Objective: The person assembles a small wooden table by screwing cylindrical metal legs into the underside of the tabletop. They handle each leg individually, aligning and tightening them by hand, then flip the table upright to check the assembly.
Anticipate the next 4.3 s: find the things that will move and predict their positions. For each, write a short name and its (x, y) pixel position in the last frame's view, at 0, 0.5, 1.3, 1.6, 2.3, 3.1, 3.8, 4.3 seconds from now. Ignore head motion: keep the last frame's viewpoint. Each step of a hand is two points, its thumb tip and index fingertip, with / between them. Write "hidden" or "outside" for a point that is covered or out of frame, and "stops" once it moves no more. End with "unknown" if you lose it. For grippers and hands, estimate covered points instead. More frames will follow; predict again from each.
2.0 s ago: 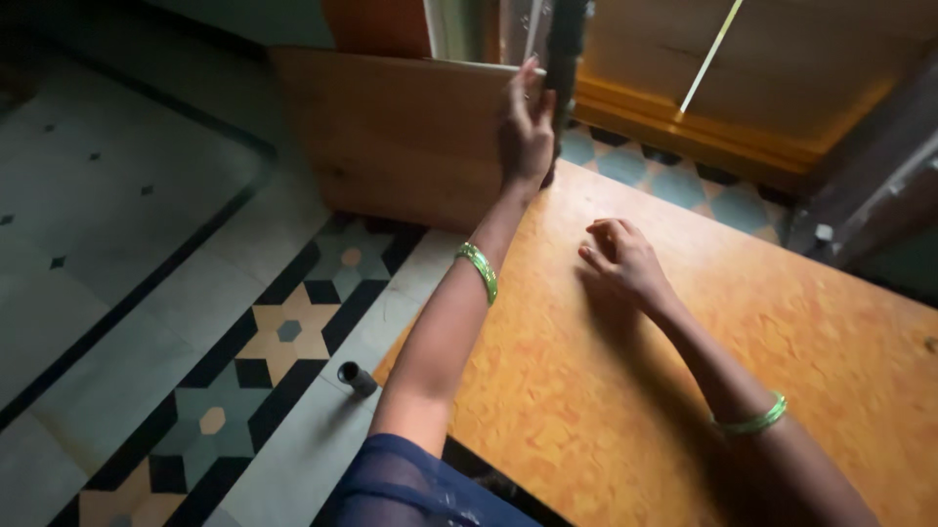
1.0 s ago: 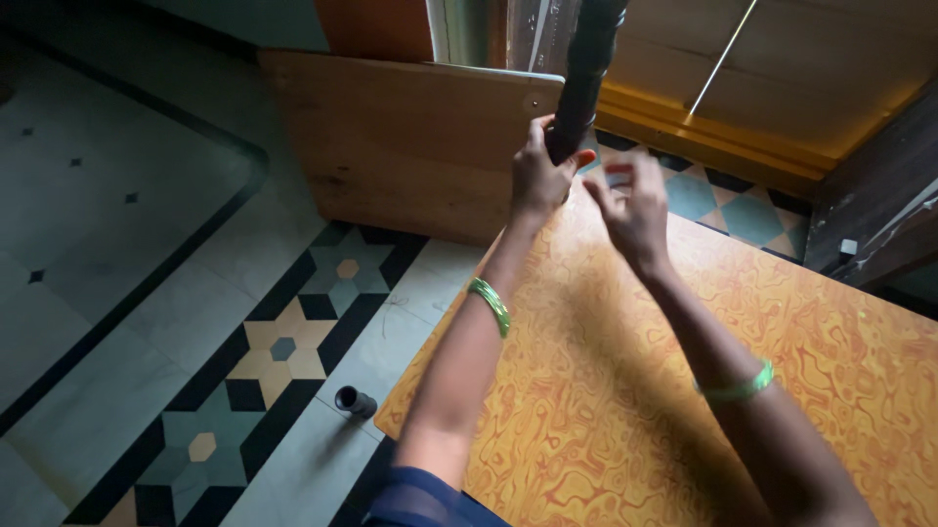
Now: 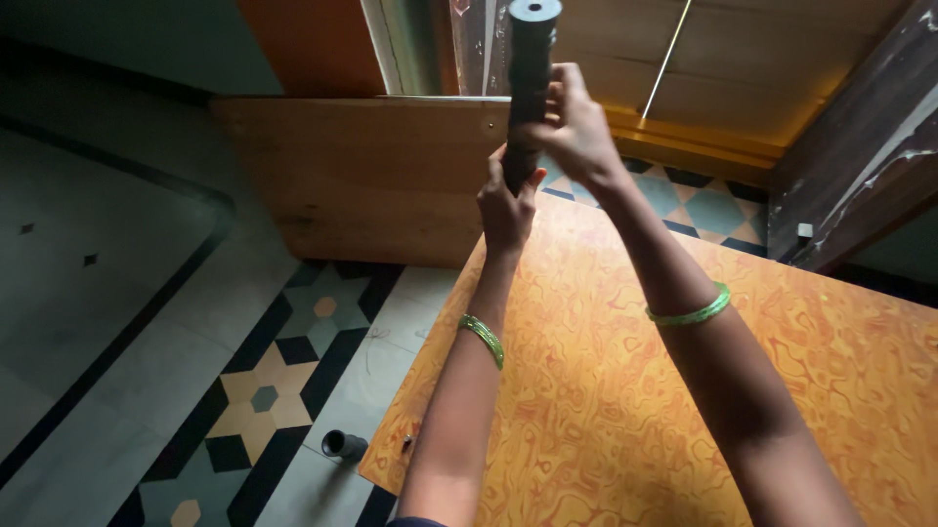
black ridged leg segment with closed end: (531, 73) (529, 71) (533, 69) (550, 61) (717, 184) outside (871, 485) hidden
left hand: (543, 167)/(508, 145) (545, 168)/(510, 142) (541, 166)/(507, 142) (546, 164)/(510, 137) (612, 194)/(572, 172) (849, 330)/(843, 288) (823, 331)/(817, 288) (767, 327)/(769, 316)
right hand: (513, 133)/(537, 78) (521, 135)/(531, 71) (500, 137)/(538, 82) (520, 114)/(543, 59) (782, 203)/(748, 184) outside (874, 479)/(903, 468) outside

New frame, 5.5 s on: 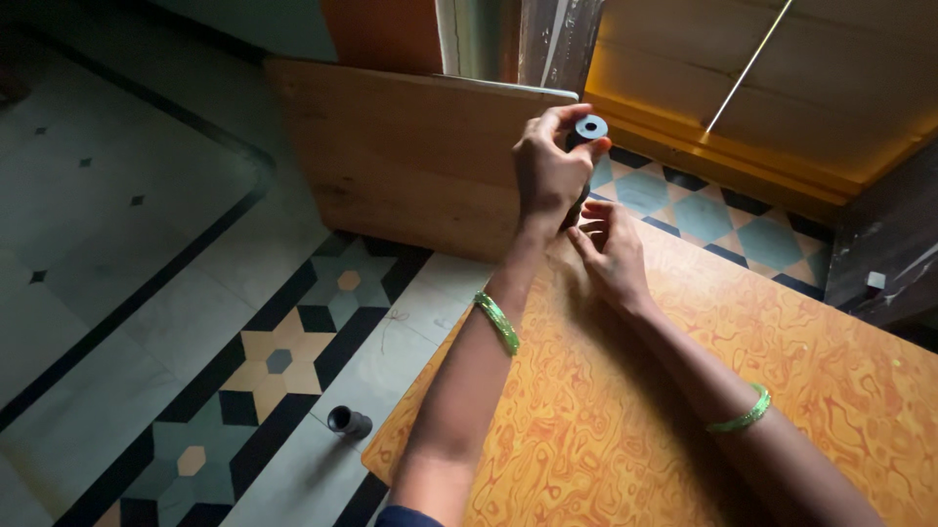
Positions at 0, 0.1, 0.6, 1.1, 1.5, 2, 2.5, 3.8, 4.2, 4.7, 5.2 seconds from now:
round black leg end cap: (591, 129) (588, 130) (586, 124) (591, 125) (591, 123) (591, 117) (588, 119) (923, 370) outside outside outside
left hand: (598, 143)/(581, 111) (608, 140)/(575, 115) (604, 140)/(571, 89) (599, 136)/(573, 65) (608, 138)/(592, 76) (609, 149)/(572, 89) (606, 147)/(579, 84) (872, 368)/(922, 323) (929, 491)/(932, 450) outside outside
right hand: (570, 229)/(587, 207) (572, 229)/(587, 209) (575, 232)/(588, 211) (579, 231)/(590, 212) (580, 232)/(590, 213) (580, 233)/(590, 212) (579, 235)/(588, 215) outside/(919, 330) outside outside outside

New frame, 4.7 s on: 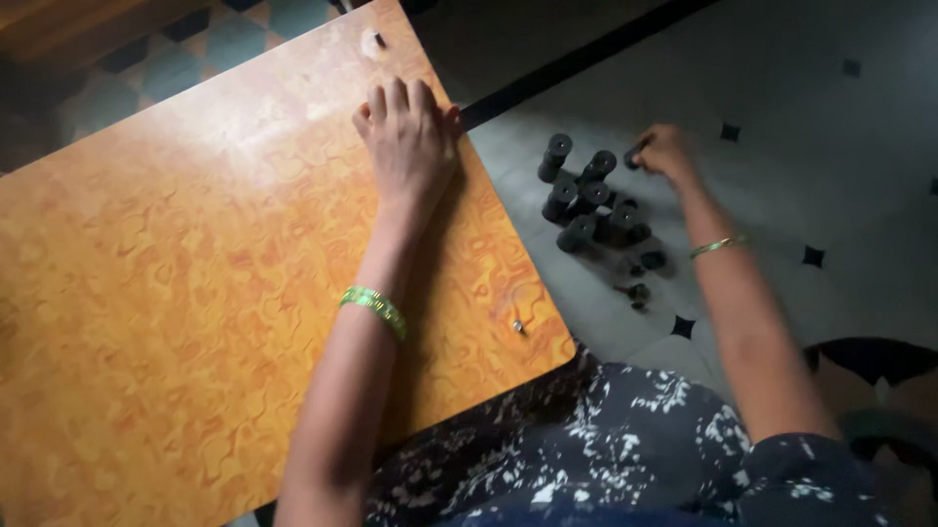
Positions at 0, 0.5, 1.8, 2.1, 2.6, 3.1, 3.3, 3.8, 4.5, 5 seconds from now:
round black leg end cap: (636, 157) (622, 184) hidden hidden hidden hidden hidden hidden hidden hidden
left hand: (455, 110)/(426, 99) (453, 104)/(431, 96) (74, 189)/(74, 193) (44, 199)/outside (47, 192)/(2, 215) (26, 210)/(17, 213) (65, 208)/outside (61, 210)/outside (98, 195)/(46, 206) (76, 189)/(13, 207)
right hand: (627, 157)/(634, 139) (618, 173)/(611, 162) (209, 182)/(203, 165) (188, 194)/(186, 182) stops

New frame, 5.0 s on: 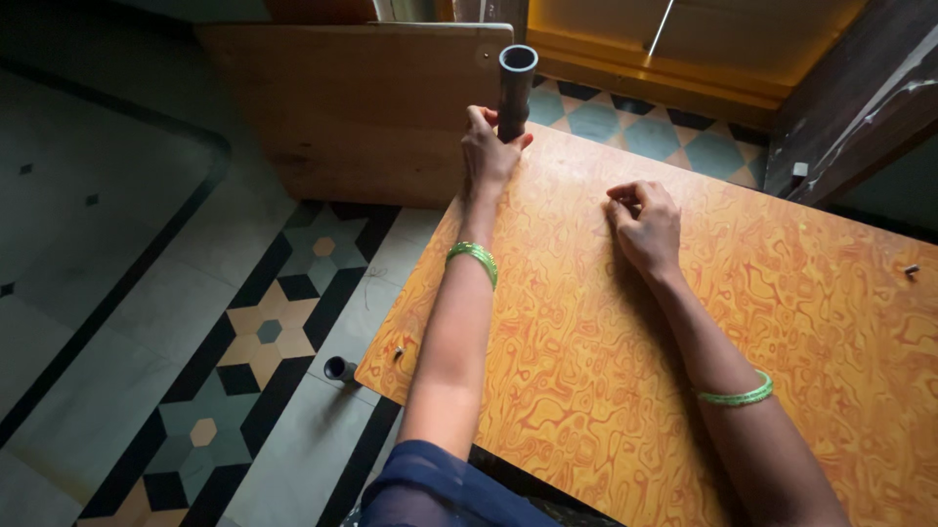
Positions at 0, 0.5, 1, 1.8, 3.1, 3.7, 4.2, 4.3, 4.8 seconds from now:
black hollow leg tube: (513, 98) (507, 100) (507, 100) (512, 99) (507, 103) (498, 96) (512, 94) (516, 95) (539, 65)
left hand: (528, 135)/(493, 117) (528, 139)/(494, 114) (524, 140)/(495, 119) (530, 141)/(502, 116) (508, 143)/(492, 119) (477, 135)/(482, 109) (486, 135)/(492, 118) (485, 139)/(491, 123) (497, 138)/(500, 126)
right hand: (611, 202)/(615, 196) (608, 202)/(612, 196) (607, 201)/(611, 195) (608, 202)/(612, 197) (523, 162)/(546, 141) (496, 118)/(515, 85) (499, 126)/(522, 86) (497, 134)/(525, 95) (541, 114)/(550, 68)

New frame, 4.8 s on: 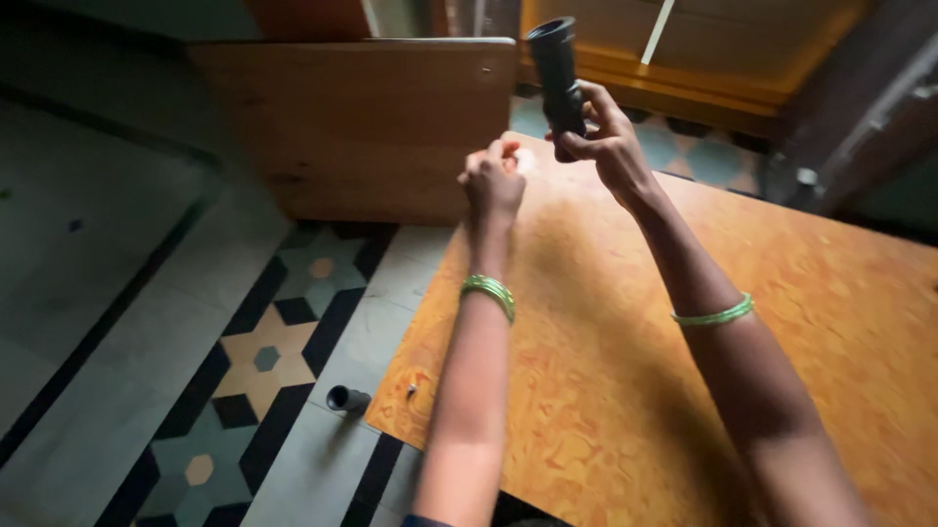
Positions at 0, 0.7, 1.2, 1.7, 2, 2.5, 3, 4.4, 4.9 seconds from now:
black hollow leg tube: (560, 89) outside outside outside outside outside hidden hidden hidden
left hand: (510, 160)/(513, 148) (762, 284)/(757, 253) (900, 360)/(904, 315) (910, 364)/(913, 313) (910, 364)/(912, 316) (908, 374)/(910, 328) (756, 323)/(765, 292) (683, 368)/(676, 339) (571, 289)/(550, 274)
right hand: (561, 138)/(569, 90) outside outside outside outside outside (842, 305)/(876, 281) (788, 306)/(817, 285) (795, 308)/(823, 287)

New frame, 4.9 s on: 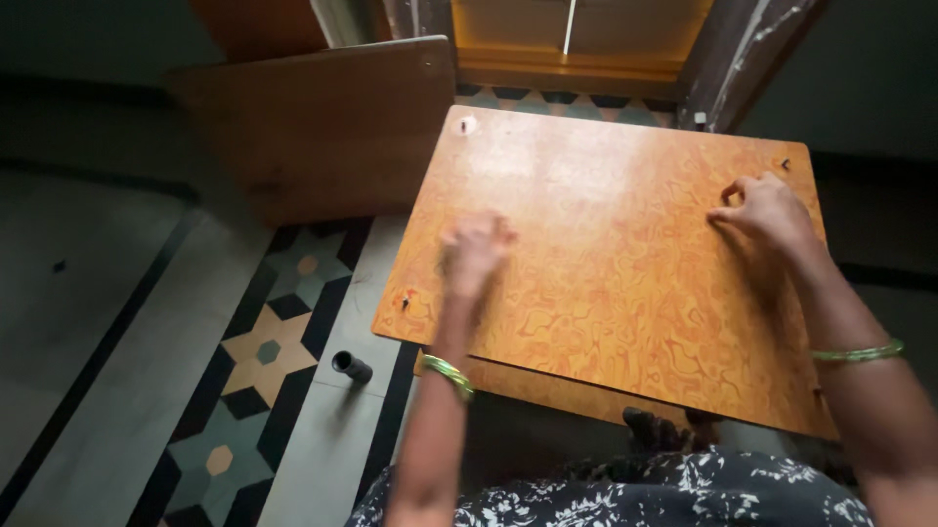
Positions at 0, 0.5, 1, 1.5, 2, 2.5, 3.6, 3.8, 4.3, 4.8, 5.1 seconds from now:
small orange wooden table: (616, 249) (608, 234) (620, 244) (620, 255) (627, 264) (623, 257) (602, 234) (612, 234) (630, 246) (616, 251) (612, 249)
left hand: (517, 232)/(498, 224) (433, 224)/(399, 205) (422, 223)/(406, 218) (422, 231)/(411, 224) (426, 231)/(416, 223) (428, 229)/(410, 225) (681, 250)/(653, 206) (676, 248)/(648, 206) (685, 251)/(660, 212) (701, 265)/(682, 227) (702, 268)/(686, 232)
right hand: (707, 217)/(726, 196) (744, 221)/(797, 197) (791, 244)/(781, 227) (792, 266)/(789, 244) (798, 269)/(793, 248) (774, 253)/(782, 247) (750, 247)/(763, 233) (755, 256)/(769, 240) (779, 350)/(783, 294) (762, 355)/(776, 304) (750, 349)/(776, 299)

